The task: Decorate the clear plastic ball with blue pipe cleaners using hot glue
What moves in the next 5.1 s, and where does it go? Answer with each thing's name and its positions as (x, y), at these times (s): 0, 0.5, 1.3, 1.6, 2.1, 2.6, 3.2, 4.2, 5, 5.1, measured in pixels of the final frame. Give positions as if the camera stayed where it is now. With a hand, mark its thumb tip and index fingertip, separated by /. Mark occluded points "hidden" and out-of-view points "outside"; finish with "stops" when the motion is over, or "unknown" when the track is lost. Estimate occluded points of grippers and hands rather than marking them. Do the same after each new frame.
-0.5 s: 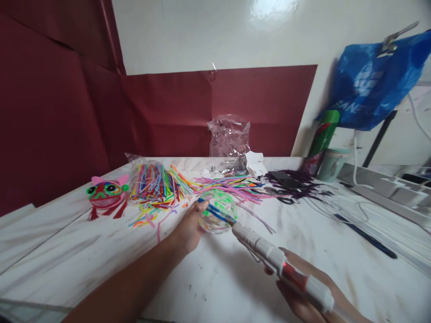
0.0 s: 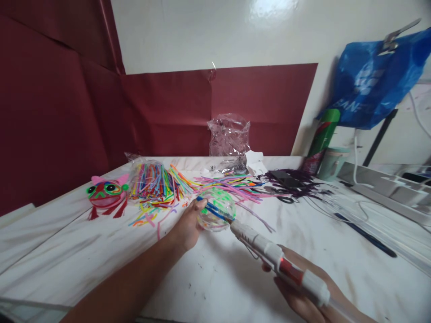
clear plastic ball with blue and green trim: (215, 210) (215, 209) (214, 209) (214, 209) (214, 209) (218, 214) (219, 216) stops
white hot glue gun: (278, 261) (284, 250) (289, 241) (285, 243) (295, 244) stops
left hand: (208, 199)/(212, 195) (209, 200)/(211, 198) (213, 206)/(206, 194) (212, 204)/(205, 194) (213, 207)/(205, 194) (215, 207)/(211, 200) (224, 215)/(210, 202) (224, 214)/(213, 204) (214, 204)/(216, 199) (214, 204)/(216, 198)

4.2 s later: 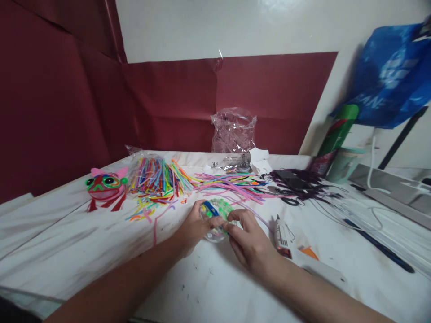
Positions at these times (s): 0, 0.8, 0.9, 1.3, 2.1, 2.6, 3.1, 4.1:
left hand: (223, 215)/(212, 203) (213, 204)/(216, 198) (213, 204)/(216, 197) (220, 233)/(217, 201) (225, 236)/(215, 196) (215, 219)/(214, 192) (216, 217)/(215, 197) (218, 226)/(216, 195)
right hand: (234, 231)/(218, 226) (223, 224)/(225, 202) (223, 225)/(226, 202) (221, 234)/(228, 200) (237, 204)/(225, 202) (224, 224)/(234, 199) (219, 231)/(232, 204) (220, 231)/(234, 201)

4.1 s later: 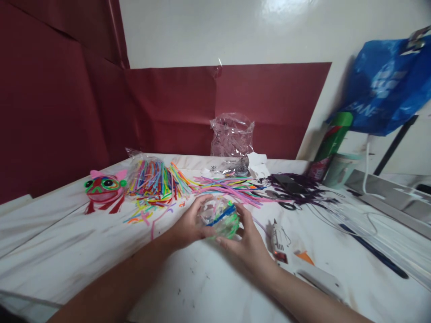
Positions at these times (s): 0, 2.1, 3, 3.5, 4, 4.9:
clear plastic ball with blue and green trim: (220, 219) (216, 216) (217, 207) (225, 208) stops
white hot glue gun: (295, 259) (295, 259) (313, 220) (317, 233) (314, 231) (312, 235)
lilac pipe cleaner: hidden hidden hidden (271, 222) (197, 136) (165, 212)
left hand: (215, 230)/(214, 198) (222, 230)/(210, 200) (212, 213)/(198, 189) (289, 226)/(289, 241) (215, 129)/(220, 134) (219, 231)/(214, 193)
right hand: (217, 235)/(231, 205) (320, 235)/(314, 229) (328, 236)/(312, 227) (334, 250)/(313, 230) (329, 242)/(323, 232) (237, 225)/(236, 200)

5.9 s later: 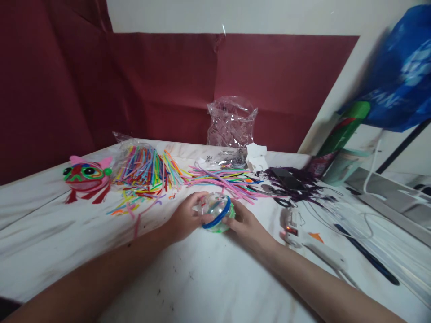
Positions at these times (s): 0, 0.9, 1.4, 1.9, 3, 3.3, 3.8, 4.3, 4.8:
left hand: (215, 217)/(211, 197) (214, 214)/(210, 196) (217, 216)/(210, 198) (216, 214)/(210, 200) (217, 217)/(208, 201) (215, 214)/(208, 199) (214, 219)/(208, 198) (217, 219)/(208, 199) (204, 199)/(203, 196)
right hand: (223, 219)/(222, 200) (220, 218)/(221, 201) (221, 220)/(220, 202) (221, 220)/(220, 204) (220, 222)/(221, 205) (220, 221)/(221, 202) (215, 226)/(225, 201) (212, 233)/(224, 203) (225, 215)/(221, 204)

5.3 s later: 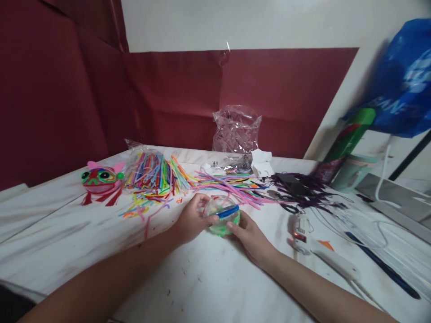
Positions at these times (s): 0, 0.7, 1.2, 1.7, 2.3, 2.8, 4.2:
clear plastic ball with blue and green trim: (222, 216) (222, 219) (222, 220) (222, 219) (212, 212) (220, 216) (216, 220)
left hand: (220, 218)/(211, 204) (215, 223)/(220, 219) (214, 223)/(220, 218) (214, 221)/(219, 218) (212, 221)/(207, 191) (210, 231)/(214, 196) (211, 220)/(213, 198)
right hand: (227, 221)/(225, 212) (222, 229)/(229, 212) (221, 229)/(231, 214) (220, 229)/(231, 214) (226, 231)/(229, 209) (222, 231)/(231, 205) (223, 235)/(228, 207)

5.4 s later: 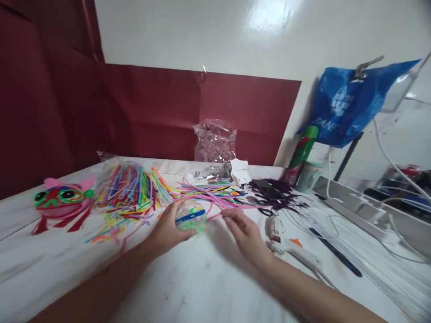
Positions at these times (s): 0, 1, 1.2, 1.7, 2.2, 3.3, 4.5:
long blue pipe cleaner: hidden hidden (226, 188) (237, 170) (233, 229) (234, 228) (230, 231)
left hand: (192, 230)/(186, 201) (188, 226)/(185, 200) (188, 226)/(185, 200) (189, 225)/(183, 199) (193, 234)/(189, 204) (194, 230)/(193, 207) (188, 219)/(188, 204)

